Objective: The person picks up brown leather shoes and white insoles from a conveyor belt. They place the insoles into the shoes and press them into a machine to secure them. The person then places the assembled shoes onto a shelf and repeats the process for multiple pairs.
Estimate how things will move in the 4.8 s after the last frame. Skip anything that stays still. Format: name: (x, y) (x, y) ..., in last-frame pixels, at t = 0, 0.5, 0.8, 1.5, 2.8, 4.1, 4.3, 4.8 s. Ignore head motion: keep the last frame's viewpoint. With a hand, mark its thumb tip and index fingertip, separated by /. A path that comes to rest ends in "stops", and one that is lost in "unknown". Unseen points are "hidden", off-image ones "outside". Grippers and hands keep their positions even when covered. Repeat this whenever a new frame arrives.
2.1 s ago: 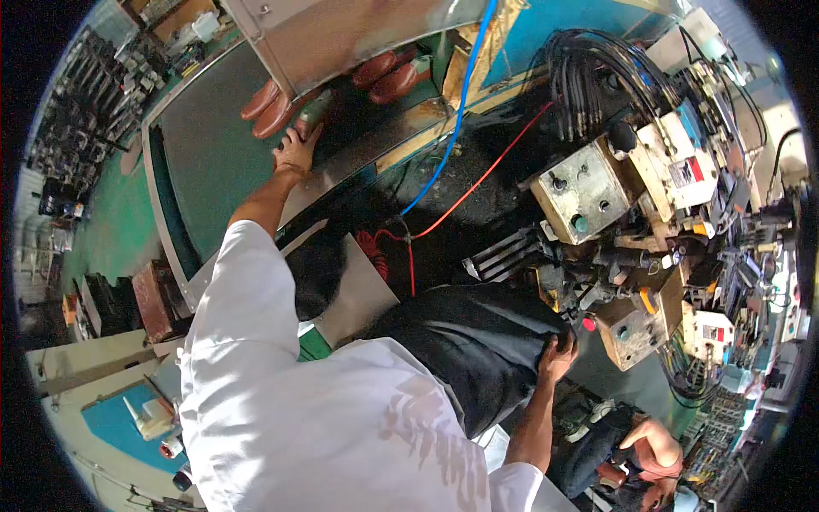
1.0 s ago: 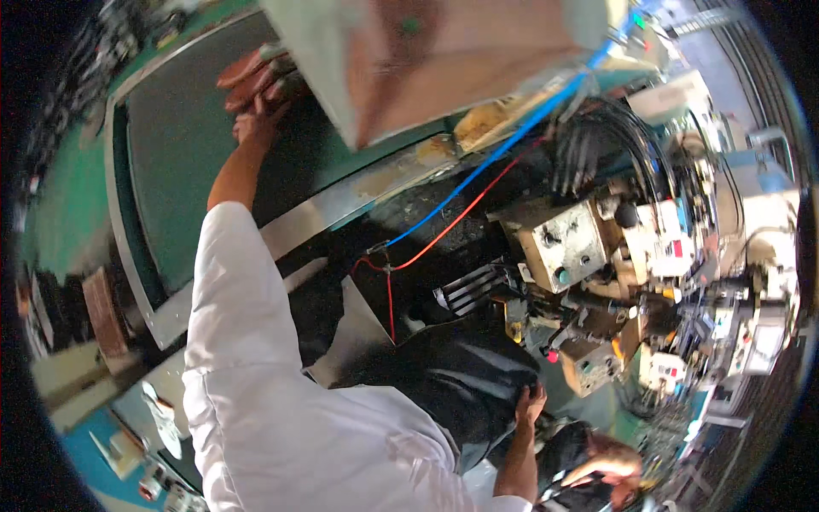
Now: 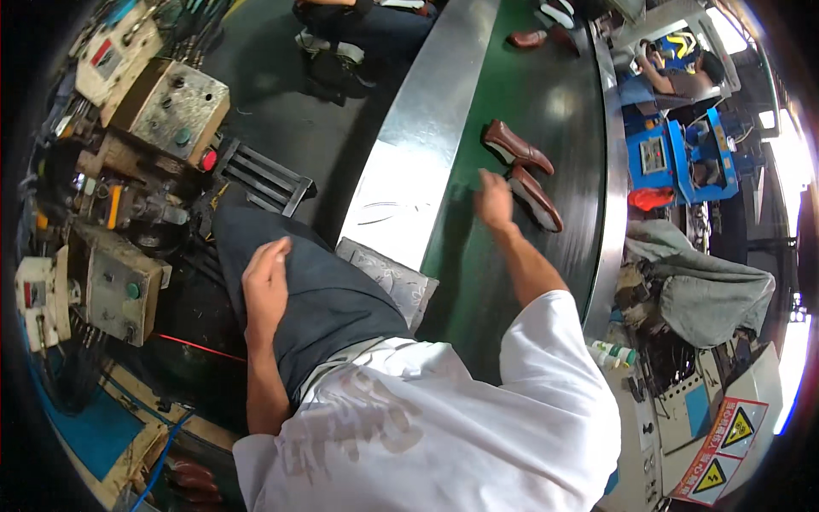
brown leather shoe: (535, 198) (520, 196) (507, 223) (248, 286) (259, 285) (265, 280) (267, 275) (234, 236)
left hand: (279, 256)/(285, 242) (309, 253)/(318, 242) (353, 232)/(360, 219) (213, 240)/(203, 225) (241, 278)/(207, 244) (277, 299)/(233, 253) (273, 292)/(247, 263) (222, 267)/(181, 219)
right hand: (483, 194)/(482, 172) (520, 217)/(538, 195) (501, 229)/(508, 223) (231, 242)/(231, 222) (278, 309)/(267, 257) (255, 272)/(247, 227) (263, 233)/(247, 238) (252, 274)/(232, 209)

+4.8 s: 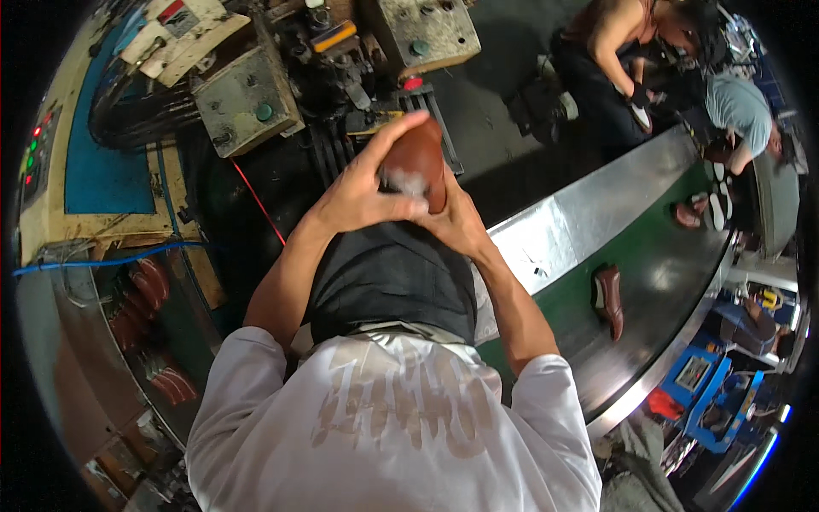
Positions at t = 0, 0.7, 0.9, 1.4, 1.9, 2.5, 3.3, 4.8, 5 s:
brown leather shoe: (415, 166) (362, 15) outside (346, 7) (356, 17) (339, 3) outside outside outside
left hand: (423, 190)/(418, 118) (156, 88)/(146, 77) (160, 93)/(154, 79) (161, 92)/(158, 80) (157, 95)/(154, 85) (164, 92)/(157, 83) (158, 100)/(155, 90) (146, 90)/(144, 86) (154, 79)/(143, 72)
right hand: (407, 209)/(434, 146) (341, 60)/(331, 20) (325, 20)/outside (316, 59)/(317, 6) (362, 143)/(375, 122) (317, 50)/(318, 2) outside (575, 384)/(588, 394) (576, 340)/(602, 334)

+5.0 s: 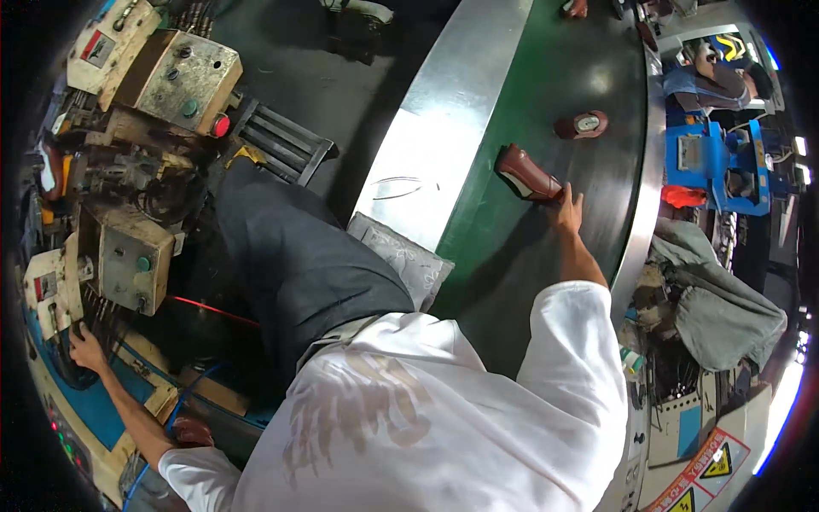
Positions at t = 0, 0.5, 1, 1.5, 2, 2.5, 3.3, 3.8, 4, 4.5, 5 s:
brown leather shoe: (50, 170) (50, 170) (50, 170) (50, 170) (50, 170) (50, 170) (50, 170) (50, 170) (50, 170) (92, 188) (91, 304)
brown leather shoe: (529, 175) (515, 184) (319, 220) (244, 279) (242, 291) (229, 284) (251, 270) (249, 231) (247, 231) (177, 168) (73, 174)
left hand: (77, 320)/(68, 323) (226, 242)/(226, 226) (267, 138)/(292, 125) (195, 249)/(192, 236) (207, 265)/(197, 243) (258, 315)/(194, 262) (275, 285)/(239, 252) (225, 198)/(215, 187) (214, 203)/(212, 198) (80, 199)/(91, 180) (101, 329)/(99, 289)
right hand: (544, 207)/(566, 182) (500, 217)/(515, 203) (329, 256)/(338, 198) (283, 292)/(276, 231) (285, 301)/(269, 242) (275, 260)/(251, 199) (275, 265)/(265, 201) (296, 275)/(256, 238) (298, 270)/(260, 250) (229, 214)/(201, 185) (105, 201)/(83, 186)

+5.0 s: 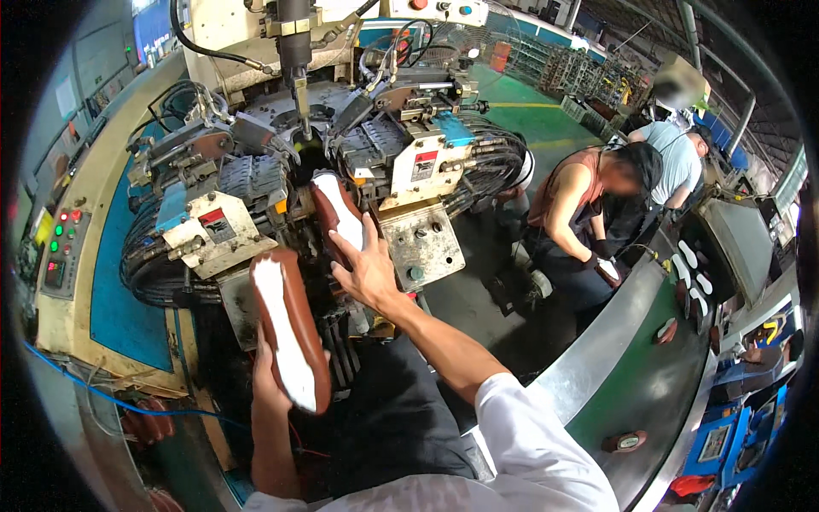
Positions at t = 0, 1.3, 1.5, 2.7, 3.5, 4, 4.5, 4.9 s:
brown leather shoe: (290, 330) (307, 399) (309, 392) (187, 491) hidden hidden hidden hidden
brown leather shoe: (338, 218) (311, 181) (311, 175) (311, 193) stops
left hand: (258, 340)/(272, 308) (291, 409)/(294, 391) (295, 403)/(296, 386) (220, 506)/(195, 489) (193, 496)/(184, 493) (177, 443)/(167, 437) (328, 414)/(334, 407) (413, 396)/(421, 393)
right hand: (338, 270)/(332, 235) (310, 224)/(309, 186) (309, 220)/(308, 181) (486, 355)/(483, 353) (471, 366)/(470, 363) (548, 461)/(550, 458) (590, 459)/(587, 472) (587, 459)/(587, 470)

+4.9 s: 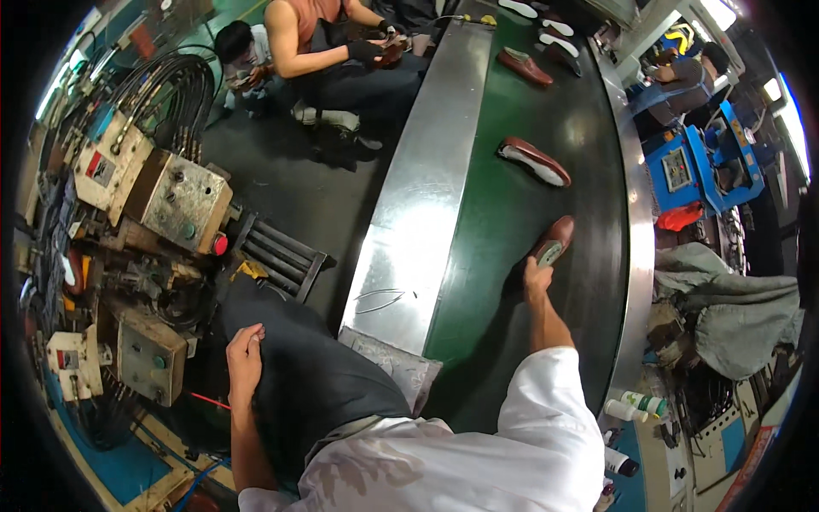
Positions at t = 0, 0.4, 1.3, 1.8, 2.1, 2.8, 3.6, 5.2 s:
brown leather shoe: (72, 271) (72, 271) (72, 271) (72, 271) (72, 271) (72, 271) (108, 285) (194, 405)
brown leather shoe: (552, 244) (511, 321) (222, 401) (191, 415) (208, 418) (234, 388) (141, 311) (68, 265)
left hand: (253, 338)/(259, 329) (271, 340)/(277, 330) (221, 347)/(197, 323) (226, 420)/(181, 363) (253, 413)/(216, 376) (225, 341)/(209, 317) (97, 282)/(106, 272) (206, 425)/(205, 403)
right hand: (527, 258)/(539, 267) (493, 327)/(521, 329) (274, 389)/(270, 345) (271, 382)/(248, 319) (271, 385)/(253, 334) (237, 340)/(239, 314) (215, 327)/(177, 302) (91, 277)/(73, 261)

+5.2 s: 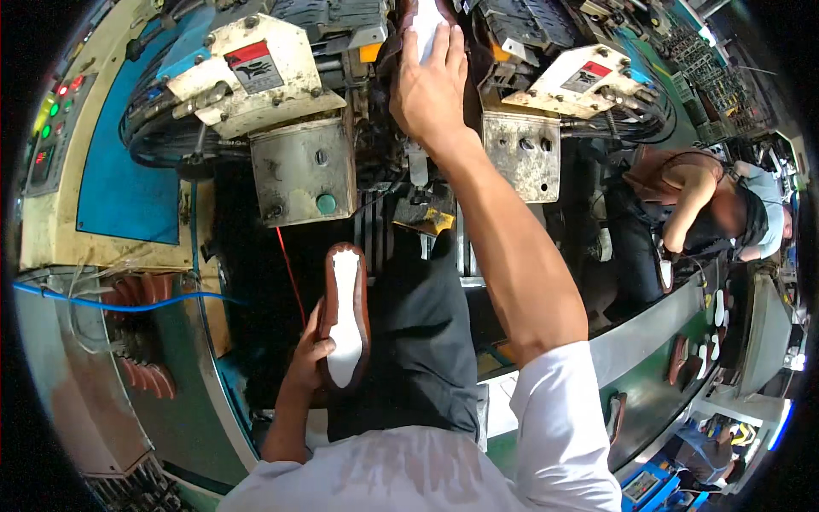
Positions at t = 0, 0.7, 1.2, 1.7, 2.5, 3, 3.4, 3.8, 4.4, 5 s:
brown leather shoe: (344, 316) (260, 345) (166, 357) (157, 355) hidden hidden hidden hidden hidden hidden
brown leather shoe: (427, 28) (414, 39) stops
brown leather shoe: (616, 417) (616, 417) (616, 417) (616, 417) (616, 417) (602, 417) (591, 420) (553, 429) (485, 408) (481, 411)
left hand: (336, 348)/(328, 297) (261, 352)/(246, 329) (186, 374)/(168, 355) (194, 376)/(175, 351) (489, 388)/(496, 384) (484, 376)/(489, 370) (482, 376)/(487, 370) (513, 380)/(519, 370) (464, 431)/(494, 383) (462, 406)/(492, 386)
right hand: (408, 70)/(417, 27) (438, 122)/(426, 74) (488, 285)/(486, 273) (474, 298)/(476, 282) (538, 416)/(548, 412) (585, 439)/(603, 436) (579, 425)/(602, 419) (544, 427)/(549, 422) (459, 363)/(513, 331) (442, 365)/(491, 333)

